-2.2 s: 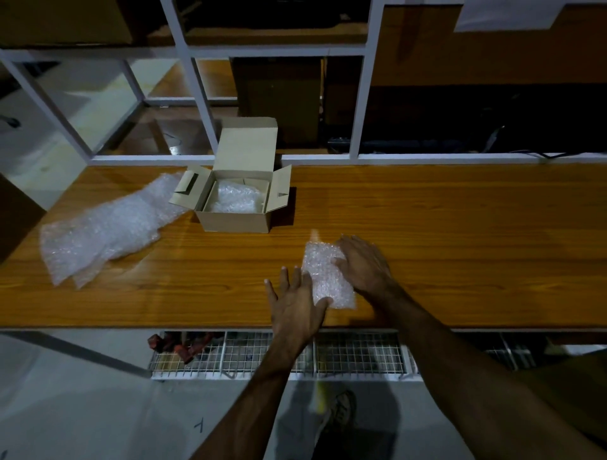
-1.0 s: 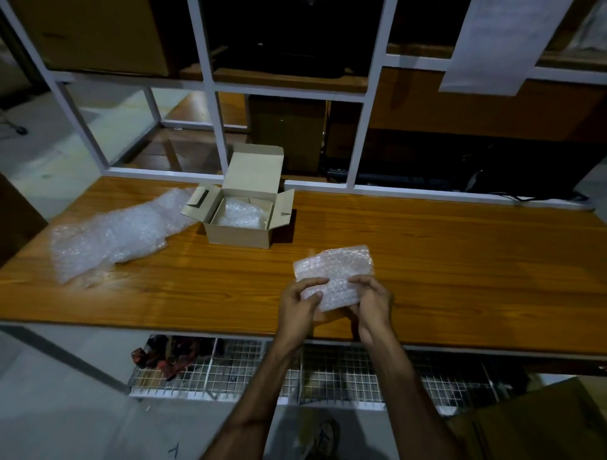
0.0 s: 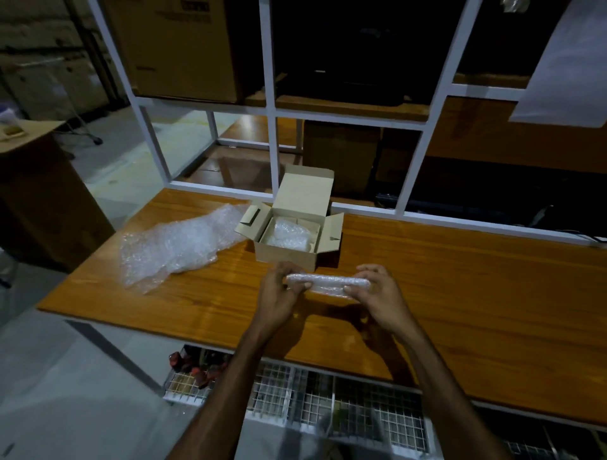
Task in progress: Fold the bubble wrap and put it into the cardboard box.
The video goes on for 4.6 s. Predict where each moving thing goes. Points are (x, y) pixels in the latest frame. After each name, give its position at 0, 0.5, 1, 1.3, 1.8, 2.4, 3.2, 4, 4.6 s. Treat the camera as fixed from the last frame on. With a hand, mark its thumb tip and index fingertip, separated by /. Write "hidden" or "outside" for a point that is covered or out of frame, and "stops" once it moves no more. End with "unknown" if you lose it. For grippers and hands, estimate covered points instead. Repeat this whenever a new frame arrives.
folded bubble wrap: (327, 284) (320, 259) (306, 233) (303, 218) (297, 217) (297, 219) (296, 223) stops
left hand: (310, 282)/(306, 277) (301, 254)/(299, 251) (283, 240)/(289, 232) (280, 216)/(281, 212) (273, 211)/(280, 209) (285, 211)/(284, 215) (280, 226)/(282, 220) (290, 232)/(286, 225) (286, 232)/(281, 234)
right hand: (345, 286)/(348, 281) (342, 255)/(340, 250) (332, 229)/(327, 224) (327, 214)/(324, 208) (314, 218)/(312, 217) (308, 226)/(308, 223) (303, 227)/(307, 224) (297, 266)/(301, 245) (296, 228)/(298, 232)

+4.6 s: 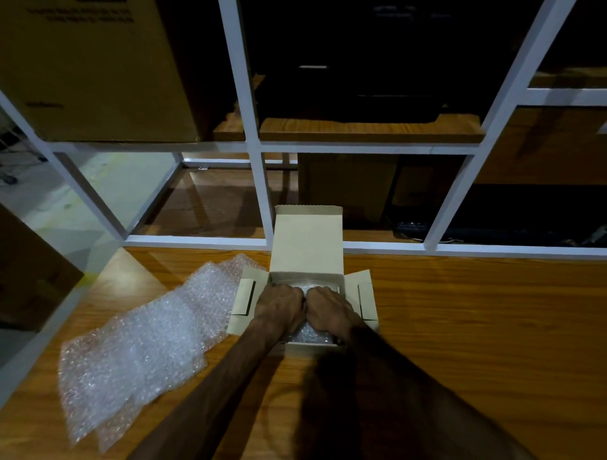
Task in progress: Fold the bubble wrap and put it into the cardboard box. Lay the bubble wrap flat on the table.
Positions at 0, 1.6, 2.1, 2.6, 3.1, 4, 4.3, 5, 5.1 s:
bubble wrap sheet: (152, 346) (152, 346) (152, 346) (135, 350) (109, 382) (224, 382) (288, 394) (383, 450) (386, 449)
left hand: (293, 303)/(286, 304) (190, 417)/(182, 396) (146, 406)/(155, 377) (128, 390)/(138, 388) (71, 354)/(79, 345) (114, 396)/(144, 366) (162, 417)/(175, 404) outside outside
right hand: (310, 306)/(311, 308) (291, 377)/(281, 363) (251, 428)/(243, 411) (210, 448)/(205, 424) (126, 419)/(145, 352) (307, 370)/(300, 355) (405, 401)/(390, 386) outside/(481, 446) outside/(462, 441)

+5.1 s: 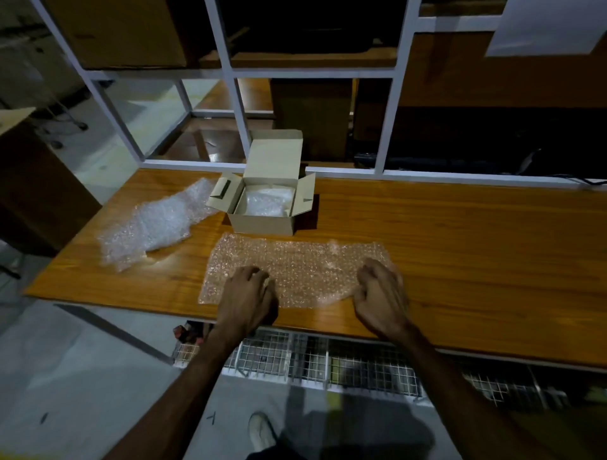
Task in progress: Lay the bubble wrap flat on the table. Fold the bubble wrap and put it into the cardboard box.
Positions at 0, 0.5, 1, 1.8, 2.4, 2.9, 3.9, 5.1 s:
bubble wrap sheet: (300, 271) (301, 273) (301, 274) (308, 277) (329, 274) (352, 276) (351, 277) (373, 284)
left hand: (270, 282)/(265, 280) (288, 269)/(282, 249) (260, 261)/(244, 242) (237, 286)/(220, 299) (312, 266)/(301, 252) (400, 294)/(397, 256) (329, 279)/(317, 257) (363, 298)/(376, 280)
right hand: (360, 290)/(359, 278) (303, 266)/(311, 247) (353, 258)/(369, 241) (383, 292)/(388, 275) (383, 290)/(388, 272) (405, 278)/(400, 267) (369, 263)/(382, 244) (411, 300)/(398, 289)

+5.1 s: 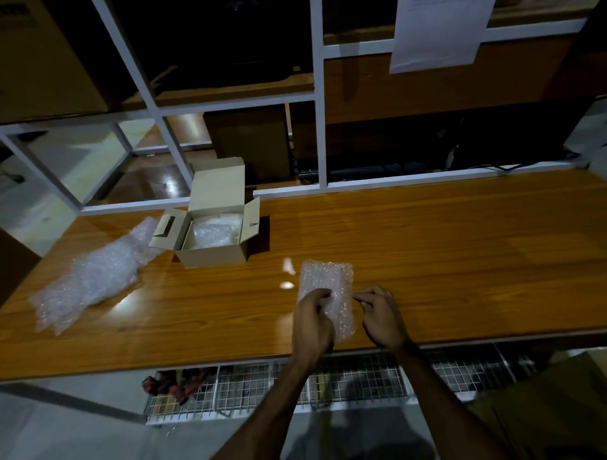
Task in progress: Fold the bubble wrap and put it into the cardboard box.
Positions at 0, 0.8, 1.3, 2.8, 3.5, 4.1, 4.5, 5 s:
bubble wrap sheet: (327, 296) (326, 294) (323, 301) (288, 286) (219, 259) (199, 236) (207, 243) (213, 245)
left hand: (318, 313)/(328, 292) (333, 315)/(332, 292) (326, 319)/(305, 293) (260, 301)/(267, 287) (199, 266)/(195, 260) (168, 236)/(178, 232) (182, 244)/(192, 237) (192, 245)/(195, 239)
right hand: (366, 305)/(353, 296) (344, 286)/(336, 280) (315, 287)/(316, 267) (318, 282)/(313, 263) (242, 259)/(237, 252) (223, 235)/(219, 229) (225, 239)/(222, 237) (226, 236)/(225, 235)

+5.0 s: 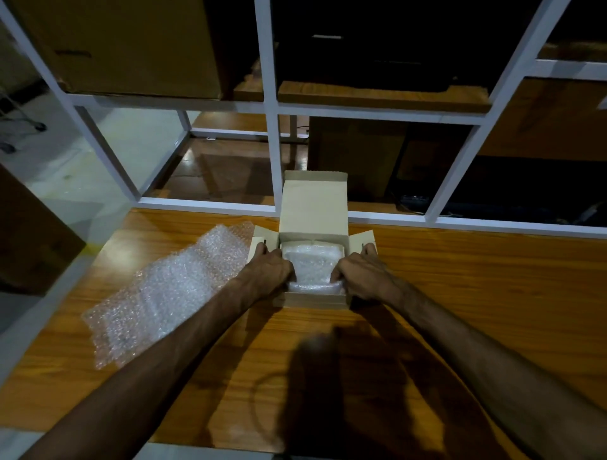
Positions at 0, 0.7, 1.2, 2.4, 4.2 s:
left hand: (289, 282)/(291, 273) (292, 282)/(299, 268) (310, 287)/(306, 279) (307, 298)/(290, 302) (309, 272)/(299, 260)
right hand: (336, 279)/(331, 275) (338, 285)/(338, 277) (330, 284)/(336, 277) (321, 303)/(322, 302) (324, 291)/(326, 271)

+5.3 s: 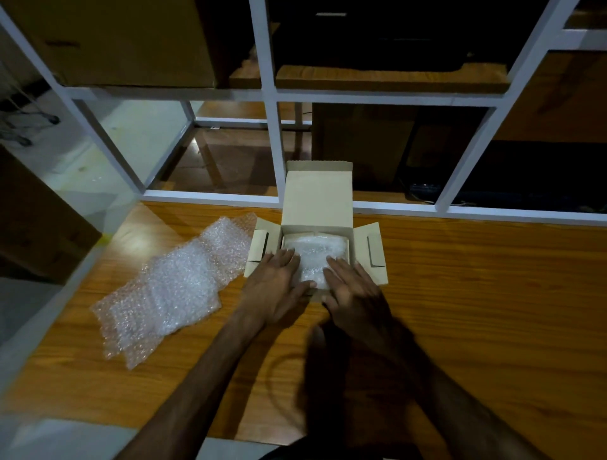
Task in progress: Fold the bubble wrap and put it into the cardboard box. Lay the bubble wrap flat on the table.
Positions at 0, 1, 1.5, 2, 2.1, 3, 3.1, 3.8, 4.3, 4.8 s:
bubble wrap sheet: (314, 283) (325, 269) stops
bubble wrap sheet: (178, 285) (178, 285) (170, 276) (157, 288) (155, 287) (252, 320) (257, 334) (254, 335) (262, 337) (275, 331)
bubble wrap sheet: hidden (175, 283) (174, 278) (168, 297) (167, 298) (245, 325) (245, 339) (238, 347) stops
left hand: (312, 278)/(297, 251) (170, 320)/(169, 296) (149, 298)/(149, 290) (123, 289)/(125, 278) (111, 299)/(113, 282) (147, 373)/(161, 351) (170, 385)/(178, 357) (219, 367)/(222, 352) (202, 341)/(208, 338) (214, 326)/(220, 321)
right hand: (326, 295)/(329, 270) (238, 319)/(237, 301) (224, 317)/(223, 299) (155, 307)/(170, 250) (157, 295)/(172, 248) (284, 333)/(287, 297) (281, 361)/(284, 319) (277, 381)/(281, 345) (290, 371)/(292, 344) (282, 350)/(300, 313)

